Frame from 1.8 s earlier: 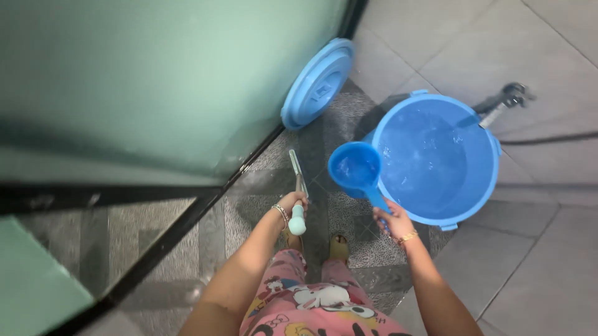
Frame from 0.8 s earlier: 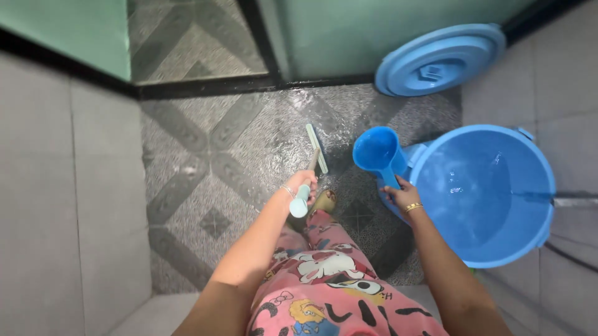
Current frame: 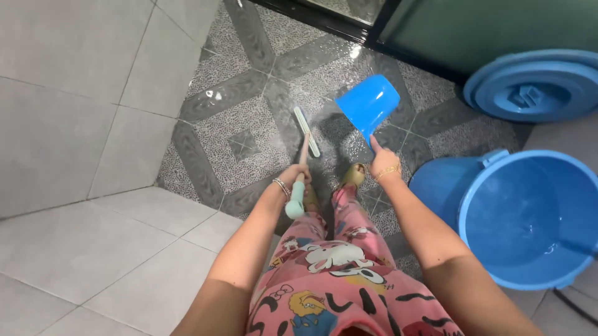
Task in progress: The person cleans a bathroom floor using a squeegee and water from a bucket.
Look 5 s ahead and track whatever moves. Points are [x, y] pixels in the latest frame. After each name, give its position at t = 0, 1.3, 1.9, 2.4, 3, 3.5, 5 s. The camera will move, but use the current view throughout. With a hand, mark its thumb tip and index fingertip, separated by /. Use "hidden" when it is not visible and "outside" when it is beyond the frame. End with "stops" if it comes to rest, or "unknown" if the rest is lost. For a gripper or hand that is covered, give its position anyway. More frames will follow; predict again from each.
squeegee with mint head and grip: [304, 157] [399, 166] [267, 124] [215, 75] [214, 13] [234, 57] [254, 75]
blue plastic water dipper: [369, 105] [503, 212] stops
left hand: [309, 173]/[303, 176] [401, 174]/[401, 179] [271, 135]/[276, 139] [214, 96]/[220, 98] [179, 18]/[187, 27] outside outside
right hand: [370, 166]/[371, 136] [437, 199]/[415, 206] [289, 155]/[292, 157] [234, 97]/[236, 101] [225, 33]/[226, 40] [223, 83]/[224, 88] [253, 97]/[245, 104]

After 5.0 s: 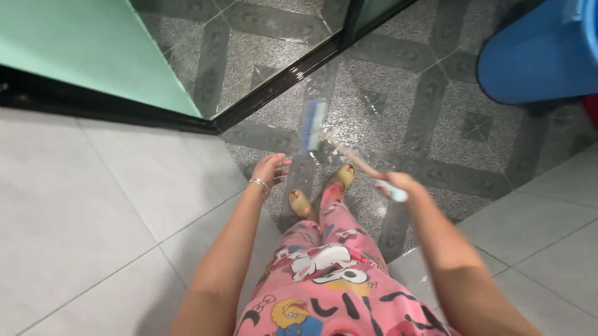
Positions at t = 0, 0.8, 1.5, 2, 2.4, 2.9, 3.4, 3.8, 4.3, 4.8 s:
squeegee with mint head and grip: [354, 161] [307, 161] [447, 152] [428, 229] [427, 168] [389, 240] [439, 186] [385, 278] [347, 312] [425, 284]
left hand: [282, 155]/[283, 155] [320, 173]/[321, 179] [416, 145]/[414, 145] [438, 152]/[435, 156] [449, 132]/[444, 138] [459, 164]/[453, 171] [475, 152]/[468, 158] [474, 214]/[467, 218] [451, 249]/[444, 250] [461, 291]/[455, 292]
right hand: [375, 175]/[375, 185] [317, 182]/[318, 187] [444, 176]/[438, 176] [404, 236]/[401, 239] [416, 170]/[413, 170] [367, 232]/[365, 229] [427, 184]/[426, 180] [368, 270]/[362, 264] [345, 300]/[340, 292] [401, 289]/[398, 285]

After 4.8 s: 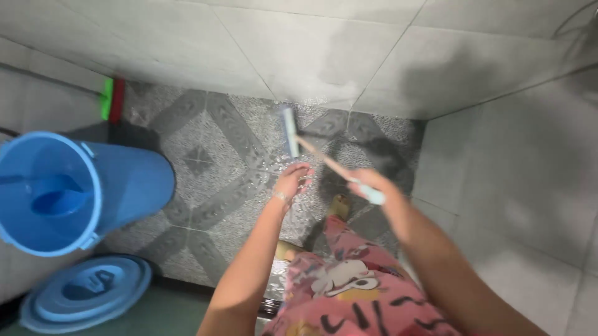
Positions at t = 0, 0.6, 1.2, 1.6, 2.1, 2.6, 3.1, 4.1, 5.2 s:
squeegee with mint head and grip: [327, 161] [334, 165] [420, 171] [279, 159] [322, 160] [174, 134] [302, 157] [242, 163] [115, 122]
left hand: [306, 170]/[310, 166] [310, 190]/[317, 182] [345, 171]/[353, 166] [292, 192]/[296, 186] [262, 167]/[269, 162] [142, 195]/[146, 185] [183, 160]/[190, 157] [168, 171]/[176, 167] [112, 199]/[109, 189]
right hand: [349, 173]/[349, 182] [337, 173]/[337, 183] [424, 190]/[426, 199] [293, 167]/[292, 173] [329, 176]/[331, 185] [191, 138]/[189, 144] [304, 173]/[305, 181] [250, 170]/[254, 180] [133, 124]/[134, 125]

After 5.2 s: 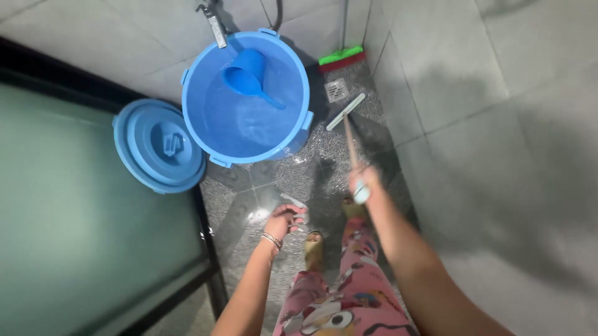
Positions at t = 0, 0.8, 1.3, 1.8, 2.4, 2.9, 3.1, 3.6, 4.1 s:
squeegee with mint head and grip: [351, 147] [245, 283] [290, 214] [232, 278] [309, 203] [326, 241] [341, 209] [355, 160] [358, 134]
left hand: [291, 221]/[298, 210] [258, 290]/[256, 280] [263, 310]/[261, 298] [250, 308]/[249, 301] [262, 287]/[261, 279] [291, 245]/[294, 236] [292, 235]/[293, 228] [309, 226]/[310, 218] [305, 225]/[307, 219]
right hand: [357, 163]/[360, 171] [266, 272]/[268, 278] [310, 210]/[314, 214] [249, 275]/[259, 277] [331, 201]/[334, 206] [353, 248]/[357, 249] [369, 212]/[373, 214] [374, 164]/[377, 168] [368, 160]/[373, 157]

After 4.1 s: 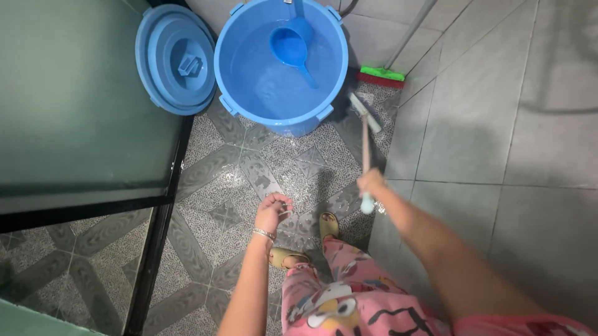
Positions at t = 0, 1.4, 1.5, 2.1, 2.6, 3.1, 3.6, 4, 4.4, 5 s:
squeegee with mint head and grip: [365, 152] outside outside outside outside outside outside outside outside outside
left hand: [281, 204]/[286, 199] outside outside outside outside outside outside outside outside outside
right hand: [361, 179]/[367, 179] outside [245, 335]/outside outside outside outside outside outside outside outside

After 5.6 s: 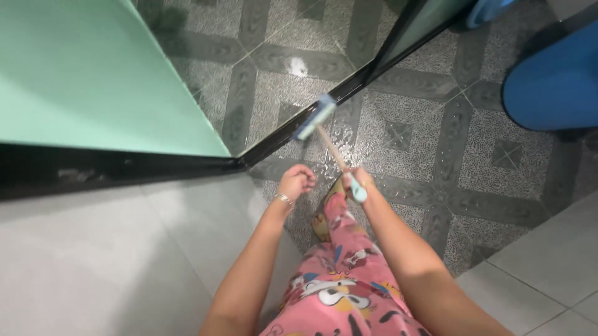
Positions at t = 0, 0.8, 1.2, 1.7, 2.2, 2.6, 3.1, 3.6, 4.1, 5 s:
squeegee with mint head and grip: [335, 152] [413, 125] [404, 136] [446, 193] [381, 215] [491, 216] [357, 286] [512, 239] [395, 322] outside
left hand: [305, 178]/[311, 174] [353, 114]/[359, 110] [401, 106]/[410, 105] [426, 102]/[430, 107] [454, 136]/[454, 141] [480, 124]/[483, 130] [508, 203]/[509, 212] [584, 232]/[582, 242] [565, 260]/[560, 269] outside
right hand: [346, 169]/[344, 170] [393, 147]/[392, 149] [407, 157]/[405, 161] [412, 202]/[404, 207] [377, 212]/[375, 210] [470, 226]/[464, 226] [353, 273]/[348, 269] [492, 229]/[489, 225] [392, 300]/[385, 293] outside

